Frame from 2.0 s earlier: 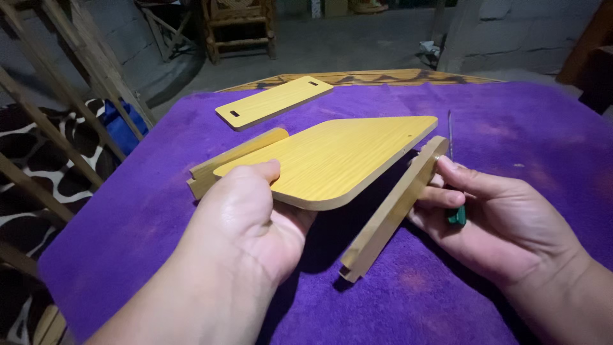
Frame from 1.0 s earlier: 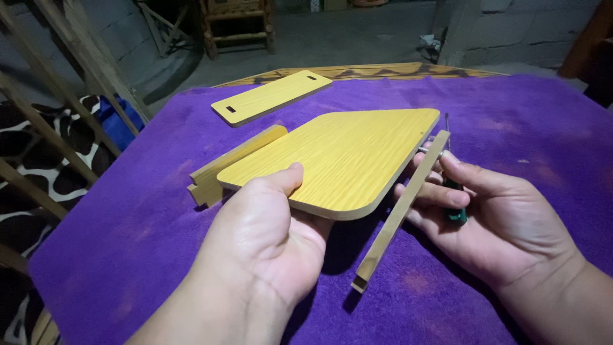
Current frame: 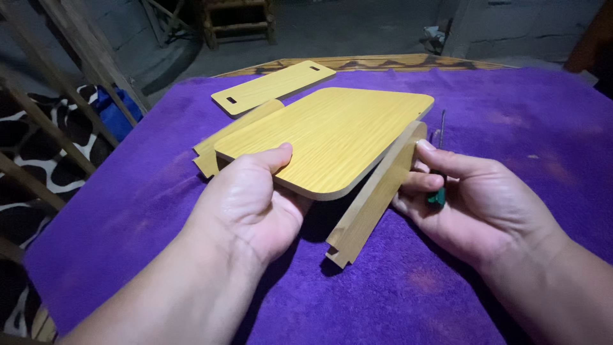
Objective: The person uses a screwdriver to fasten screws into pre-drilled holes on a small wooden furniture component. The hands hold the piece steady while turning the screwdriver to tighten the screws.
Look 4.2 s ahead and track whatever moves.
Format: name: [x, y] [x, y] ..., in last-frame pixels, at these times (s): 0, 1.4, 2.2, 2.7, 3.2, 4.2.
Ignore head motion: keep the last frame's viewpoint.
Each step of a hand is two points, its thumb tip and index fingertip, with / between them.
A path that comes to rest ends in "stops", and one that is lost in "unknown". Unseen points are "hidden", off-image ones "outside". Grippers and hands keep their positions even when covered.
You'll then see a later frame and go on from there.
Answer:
large rounded wooden panel: [328, 137] [324, 135] [321, 131] stops
notched wooden side piece: [378, 195] [374, 184] [373, 175] [372, 167] [371, 165] [361, 160]
green-handled screwdriver: [439, 172] [431, 173] [431, 169] [438, 170] [441, 171] [459, 186]
left hand: [279, 138]/[297, 136] [325, 141]/[344, 150] [330, 153]/[373, 175] [325, 160]/[370, 171] [333, 164]/[367, 166] [329, 169]/[356, 172]
right hand: [421, 141]/[402, 144] [415, 146]/[403, 153] [410, 141]/[395, 151] [411, 145]/[397, 160] [413, 150]/[404, 164] [481, 199]/[477, 197]

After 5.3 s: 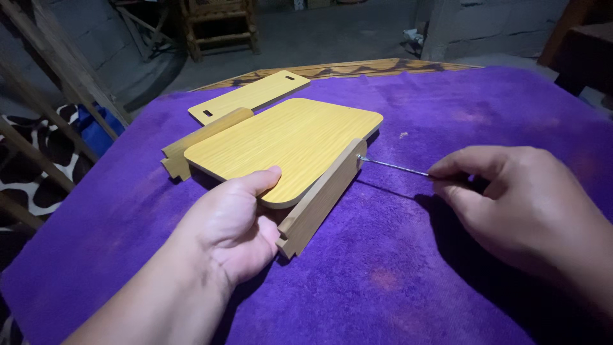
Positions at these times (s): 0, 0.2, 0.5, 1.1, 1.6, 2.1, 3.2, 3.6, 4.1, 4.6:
notched wooden side piece: [323, 198] [316, 202] [309, 203] [308, 199] [315, 206] [317, 209] stops
green-handled screwdriver: [428, 175] [421, 184] [421, 180] [425, 179] [428, 180] [429, 185] [434, 173] [441, 178] [436, 183] [431, 177]
left hand: [273, 168]/[295, 173] [266, 170]/[289, 172] [260, 170]/[283, 172] [258, 171]/[281, 171] [259, 173]/[281, 164] [260, 175]/[281, 168] stops
right hand: [445, 192]/[436, 178] [432, 199]/[434, 188] [435, 194]/[439, 183] [430, 192]/[437, 178] [439, 195]/[443, 191] [442, 199]/[446, 201] [447, 194]/[456, 187] [445, 201]/[457, 186] [437, 204]/[455, 202] [438, 193]/[454, 191]

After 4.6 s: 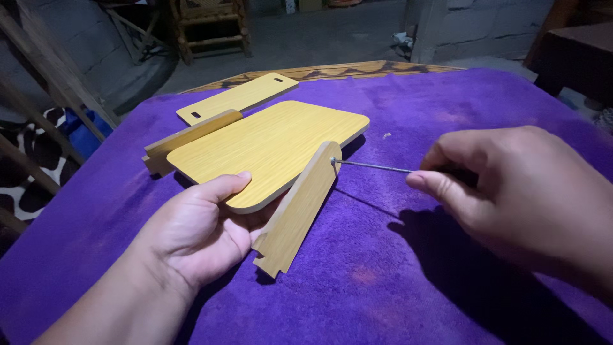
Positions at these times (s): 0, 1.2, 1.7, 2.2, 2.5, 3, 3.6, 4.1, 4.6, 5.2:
notched wooden side piece: [298, 208] [298, 205] [296, 205] [287, 199] [285, 195] [293, 203] [294, 208] [293, 205] stops
green-handled screwdriver: [410, 172] [425, 168] [408, 176] [422, 166] [423, 176] [412, 170] [426, 168] [422, 179] [423, 169] [423, 165]
right hand: [416, 187]/[433, 185] [415, 185]/[436, 171] [417, 180]/[436, 193] [422, 179]/[444, 178] [427, 197]/[449, 185] [426, 181]/[446, 187] [425, 184]/[434, 169] [434, 195]/[449, 192] [438, 192]/[443, 177] [437, 188]/[453, 173]

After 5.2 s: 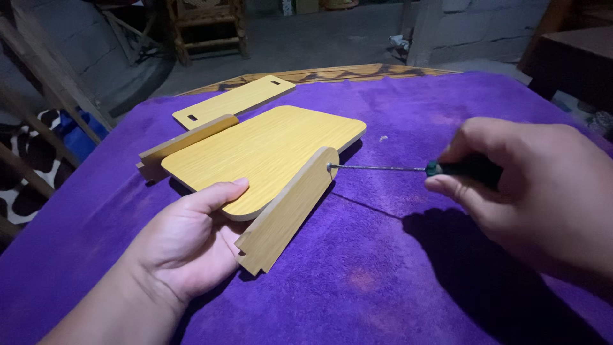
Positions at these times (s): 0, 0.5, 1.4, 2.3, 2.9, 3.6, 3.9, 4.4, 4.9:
notched wooden side piece: [288, 210] [288, 208] [280, 201] [280, 203] stops
green-handled screwdriver: [421, 170] [418, 182] [418, 184] [415, 184] [417, 183] [415, 184] [411, 183] [411, 182] [409, 187]
left hand: [238, 182]/[265, 176] [238, 183]/[265, 178] [241, 182]/[270, 182] [240, 182]/[267, 183] [239, 183]/[265, 184] [238, 182]/[262, 185] stops
right hand: [435, 193]/[451, 178] [430, 197]/[447, 197] [425, 210]/[444, 202] [418, 201]/[441, 195] [416, 198]/[435, 189] [413, 198]/[427, 185] [412, 204]/[425, 184] [412, 202]/[423, 183] [409, 204]/[416, 201]

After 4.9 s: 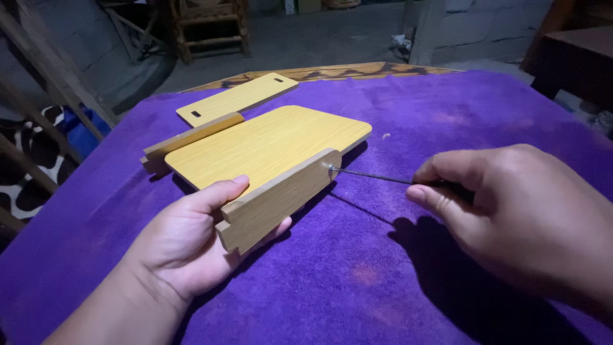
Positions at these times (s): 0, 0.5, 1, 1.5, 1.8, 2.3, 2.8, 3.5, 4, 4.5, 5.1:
large rounded wooden panel: [267, 150] [266, 149] [267, 150] [267, 148] [266, 148] [267, 147] [267, 146] [268, 149] [265, 149] [266, 152] [321, 113]
notched wooden side piece: [278, 200] [278, 199] [278, 199] [279, 199] [279, 198] [278, 198] [277, 197] [276, 197] [283, 200] [282, 206] [234, 189]
green-handled screwdriver: [411, 182] [412, 181] [413, 181] [411, 178] [409, 180] [411, 184] [405, 181] [400, 182] [397, 188] [417, 168] [433, 161]
left hand: [238, 178]/[261, 183] [239, 178]/[261, 178] [237, 177]/[263, 177] [237, 175]/[263, 177] [239, 178]/[266, 177] [236, 177]/[267, 180] [238, 180]/[268, 179] [240, 182]/[272, 182] [244, 179]/[265, 181] [227, 178]/[255, 182] [179, 174]/[205, 174]
right hand: [411, 199]/[418, 196] [402, 193]/[408, 171] [422, 198]/[425, 187] [415, 193]/[421, 180] [411, 199]/[420, 186] [416, 204]/[427, 193] [415, 196]/[428, 197] [414, 197]/[428, 209] [409, 203]/[424, 210] [418, 192]/[441, 193] [399, 187]/[401, 190]

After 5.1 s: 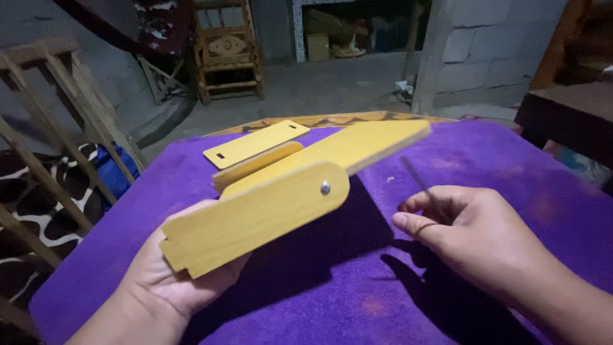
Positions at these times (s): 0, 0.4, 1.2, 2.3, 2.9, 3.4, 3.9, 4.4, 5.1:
large rounded wooden panel: [330, 153] [337, 210] [316, 201] [265, 176] [250, 189] [256, 194] [265, 197] [262, 191] [256, 174]
notched wooden side piece: [254, 218] [230, 264] [221, 227] [206, 155] [201, 161] [210, 158] [239, 154] [237, 154] [243, 154]
green-handled screwdriver: [429, 196] [450, 178] [414, 195] [405, 183] [392, 187] [387, 189] [402, 185] [396, 187] [373, 188]
left hand: [209, 205]/[230, 205] [207, 217]/[228, 225] [323, 225]/[332, 198] [157, 183]/[222, 171] [259, 228]/[272, 200] [242, 217]/[261, 198] [234, 218]/[257, 199] [241, 196]/[272, 181] [239, 196]/[277, 175]
right hand: [400, 218]/[402, 222] [416, 235]/[406, 165] [385, 225]/[375, 193] [348, 178]/[353, 186] [357, 161]/[350, 187] [358, 157]/[347, 174] [353, 172]/[356, 184] [358, 169]/[355, 190] [366, 187]/[354, 192]

